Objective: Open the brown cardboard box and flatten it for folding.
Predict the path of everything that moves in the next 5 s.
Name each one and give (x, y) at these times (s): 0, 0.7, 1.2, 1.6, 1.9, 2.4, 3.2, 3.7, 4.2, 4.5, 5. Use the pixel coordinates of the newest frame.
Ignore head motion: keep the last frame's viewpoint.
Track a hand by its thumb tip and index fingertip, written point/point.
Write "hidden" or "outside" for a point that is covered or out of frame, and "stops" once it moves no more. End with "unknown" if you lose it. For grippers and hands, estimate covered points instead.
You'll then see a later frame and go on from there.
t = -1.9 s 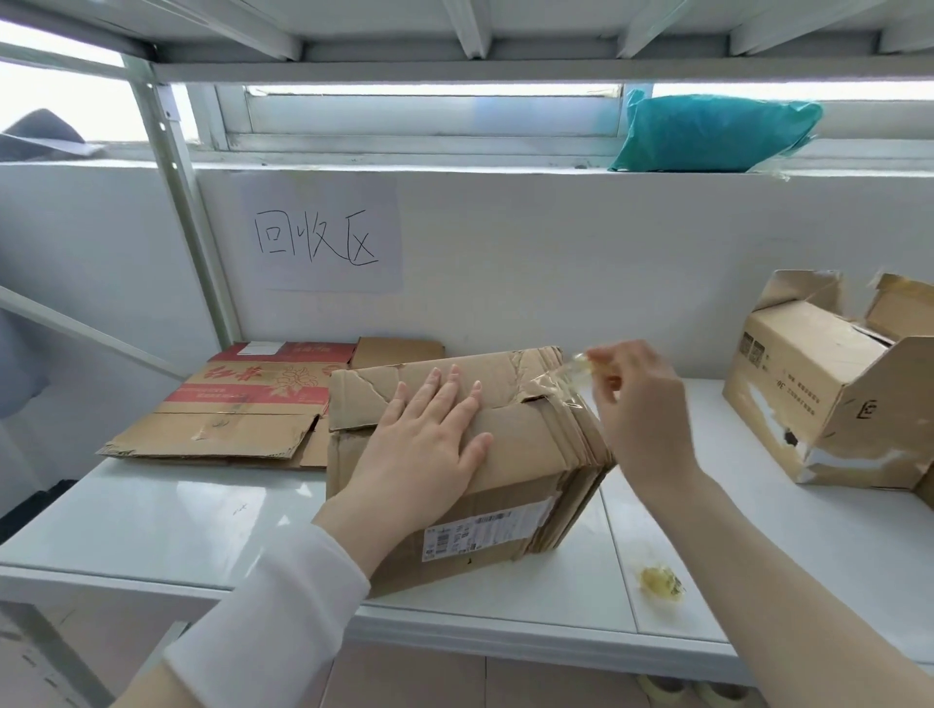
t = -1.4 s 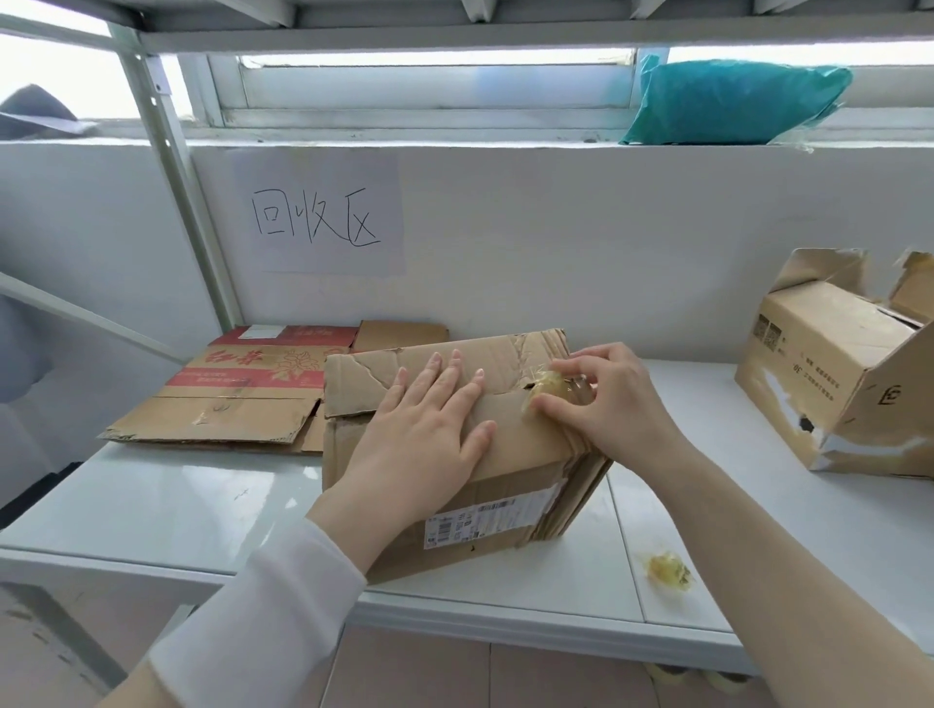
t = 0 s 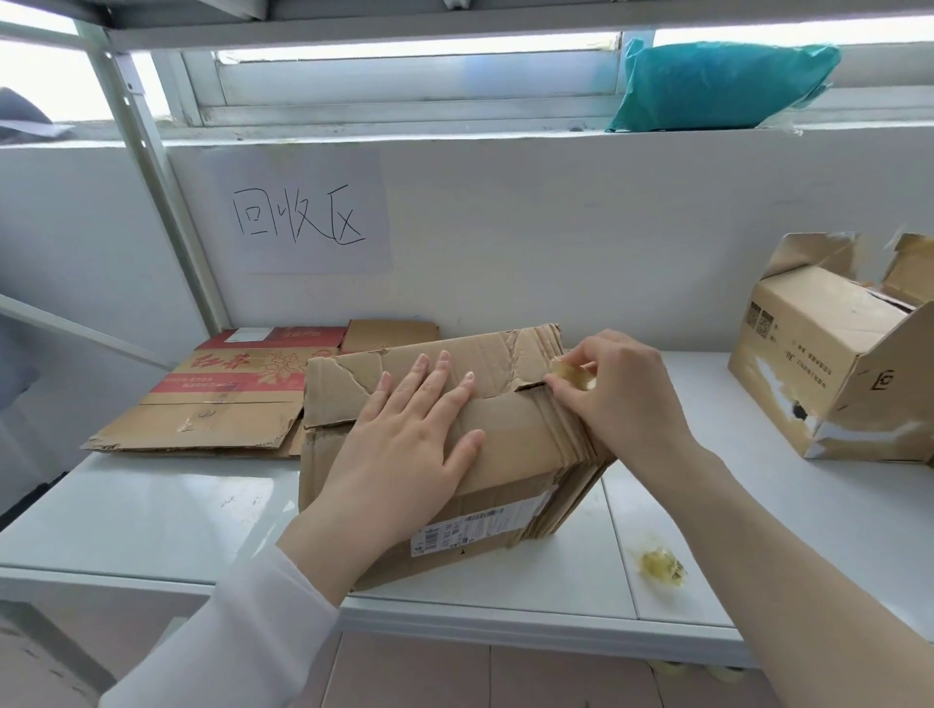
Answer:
brown cardboard box with shipping label: (450, 445) (462, 448) (469, 400) (441, 415) (414, 425) (413, 437) (418, 403) (407, 407) (377, 435) (338, 447) (394, 423)
crumpled strip of clear yellowish tape: (569, 374) (596, 377) (584, 289) (591, 296) (640, 422) (637, 551) stops
left hand: (478, 430)/(477, 353) (485, 435)/(479, 356) (589, 346)/(541, 220) (513, 349)/(497, 240) (469, 325)/(441, 231) (477, 300)/(458, 229) (383, 270)/(410, 255) (442, 431)/(424, 404) (413, 428)/(372, 427) (406, 407)/(361, 440) (287, 332)/(298, 394)
right hand: (548, 367)/(564, 363) (593, 370)/(576, 369) (555, 301)/(551, 307) (594, 290)/(611, 288) (621, 426)/(649, 411) (608, 472)/(637, 433) (474, 399)/(554, 343) (516, 376)/(538, 295) (468, 351)/(466, 362) (446, 362)/(494, 409) (436, 425)/(490, 358)

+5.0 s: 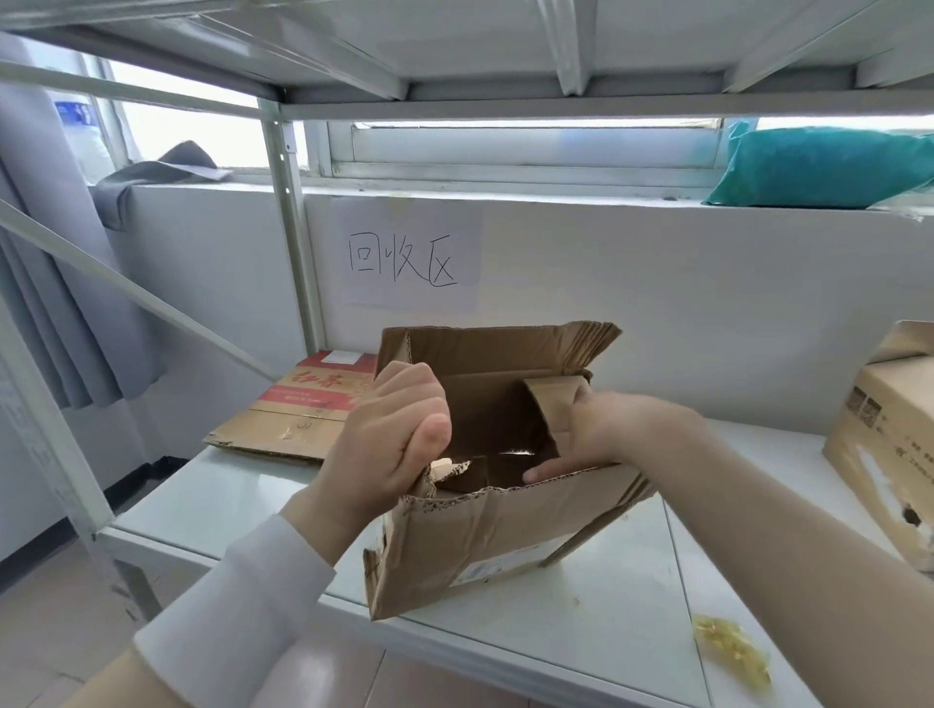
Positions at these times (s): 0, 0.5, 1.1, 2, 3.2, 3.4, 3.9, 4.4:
brown cardboard box with shipping label: (496, 467) (495, 465) (548, 432) (535, 532) (545, 491) (550, 502) (550, 477) (508, 480)
left hand: (438, 383)/(431, 433) (383, 388)/(364, 340) (387, 310)/(416, 334) (426, 483)/(455, 496) (444, 319)/(463, 348) (454, 336)/(423, 328) (409, 387)/(346, 404) (390, 402)/(374, 406)
right hand: (527, 473)/(577, 415) (612, 367)/(627, 413) (714, 334)/(672, 369) (737, 503)/(650, 516) (690, 538)/(656, 507) (693, 566)/(660, 527) (710, 589)/(650, 541) (635, 496)/(646, 496)

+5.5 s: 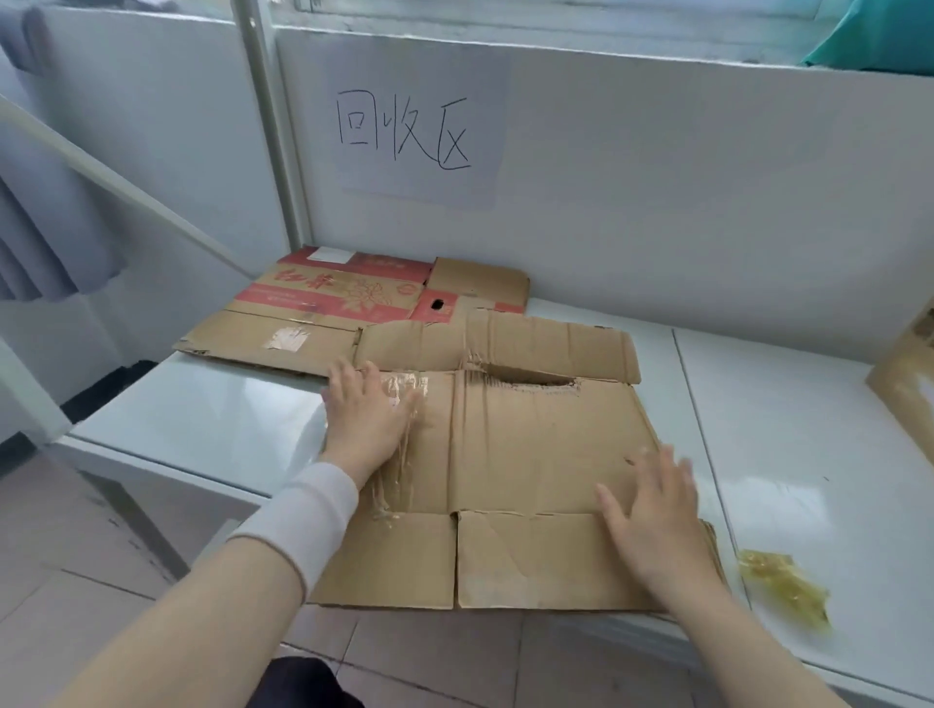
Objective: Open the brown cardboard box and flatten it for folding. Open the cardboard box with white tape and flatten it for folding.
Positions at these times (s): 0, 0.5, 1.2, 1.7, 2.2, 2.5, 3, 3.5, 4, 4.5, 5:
brown cardboard box with shipping label: (493, 464) (452, 402) (374, 306) (397, 299) (383, 295) stops
cardboard box with white tape: (908, 380) (908, 380) (908, 380) (908, 380) (908, 380) (908, 380) outside (838, 256) (567, 406) (604, 411) (593, 396)
long strip of clear yellowish tape: hidden hidden hidden hidden hidden hidden hidden hidden (710, 367) (708, 374) (667, 335)
left hand: (411, 387)/(368, 360) (327, 322)/(316, 301) (292, 285)/(262, 268) (338, 270)/(331, 260) (786, 369)/(779, 349) outside outside outside (604, 260)/(603, 255) (624, 451)/(544, 313) (626, 432)/(591, 269)
right hand: (595, 480)/(640, 440) (609, 436)/(635, 449) (468, 320)/(489, 345) (506, 304)/(529, 298) outside outside outside outside (847, 364)/(817, 427) (739, 465)/(732, 403) (680, 335)/(668, 303)

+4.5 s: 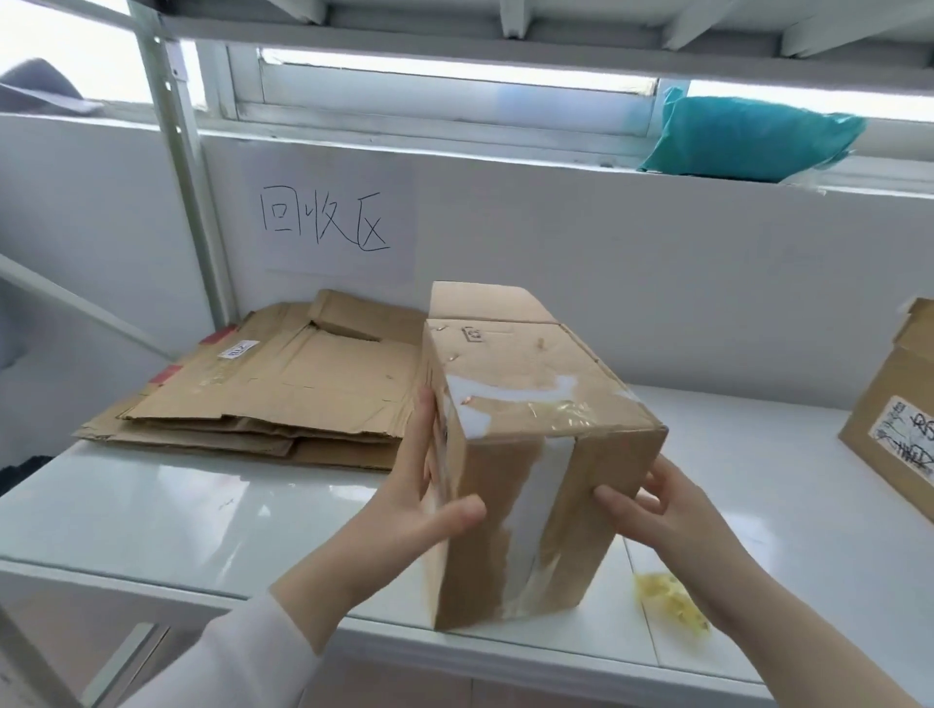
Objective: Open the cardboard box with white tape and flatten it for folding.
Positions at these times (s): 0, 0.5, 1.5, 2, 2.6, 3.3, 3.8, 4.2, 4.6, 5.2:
cardboard box with white tape: (528, 460) (512, 438) (527, 433) (544, 442) (544, 449) (491, 383) (393, 407) (440, 435) (448, 444) (430, 453)
long strip of clear yellowish tape: (562, 416) (527, 387) (576, 403) (599, 434) (589, 472) (597, 341) (451, 361) (491, 436) (493, 440) (499, 369)
left hand: (485, 485)/(436, 375) (497, 471)/(456, 338) (528, 445)/(489, 372) (594, 410)/(596, 367) (630, 436)/(586, 375) (436, 271)/(447, 215) (391, 389)/(387, 314) (422, 429)/(420, 344) (427, 435)/(433, 366) (401, 409)/(402, 373)
right hand: (593, 489)/(592, 438) (535, 386)/(524, 361) (603, 395)/(595, 402) (587, 432)/(619, 440) (590, 483)/(587, 477) (623, 321)/(622, 317) (466, 324)/(484, 317) (470, 432)/(466, 404) (485, 432)/(492, 409) (510, 359)/(497, 364)

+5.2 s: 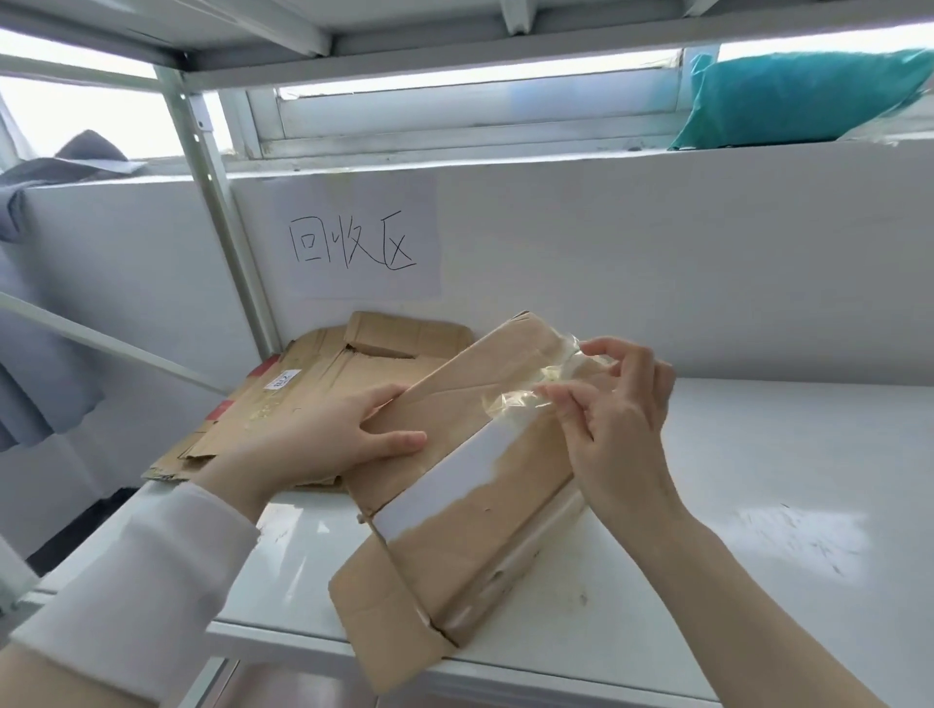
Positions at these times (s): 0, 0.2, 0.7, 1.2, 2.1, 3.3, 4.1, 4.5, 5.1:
cardboard box with white tape: (470, 482) (468, 490) (466, 491) (481, 491) (486, 479) (491, 477) (493, 473) (500, 480) (499, 488)
long strip of clear yellowish tape: (533, 391) (505, 398) (507, 361) (503, 365) (524, 333) (538, 324) (634, 304) (734, 593) (760, 605)
left hand: (435, 440)/(432, 403) (427, 441)/(414, 403) (489, 518)/(452, 391) (473, 506)/(444, 394) (442, 461)/(442, 395) (428, 406)/(410, 406) (461, 450)/(409, 406) (474, 440)/(410, 402) (467, 426)/(411, 403)
right hand: (543, 381)/(531, 384) (499, 415)/(516, 371) (540, 353)/(541, 352) (543, 365)/(523, 335) (542, 311)/(541, 315) (552, 308)/(550, 315) (630, 317)/(625, 323) (744, 619)/(722, 584) (700, 490)/(723, 454)

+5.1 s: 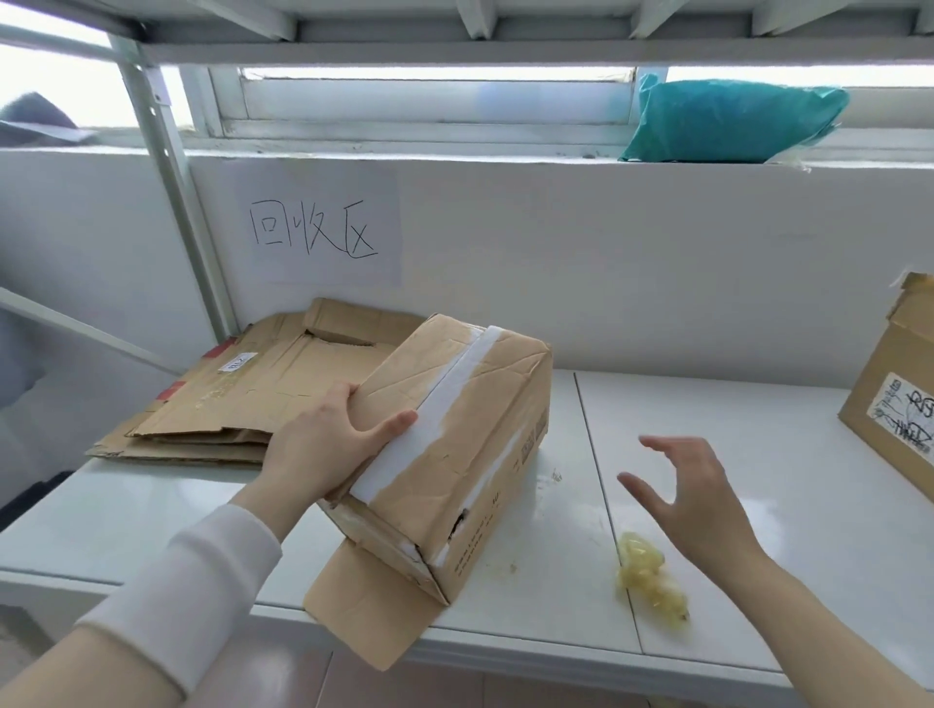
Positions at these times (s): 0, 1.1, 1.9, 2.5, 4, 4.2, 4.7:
cardboard box with white tape: (438, 464) (483, 428) (496, 451) (452, 425) (382, 547) (378, 549) (394, 562)
left hand: (409, 406)/(360, 384) (424, 267)/(435, 256) (485, 443)/(456, 446) (291, 220)/(380, 283) (330, 455)/(318, 417) (370, 472)/(374, 429) (394, 498)/(381, 451)
right hand: (614, 467)/(639, 437) (504, 403)/(524, 449) (535, 340)/(578, 381) (781, 214)/(699, 288) (491, 503)/(508, 473) (450, 529)/(475, 477) (449, 560)/(472, 493)

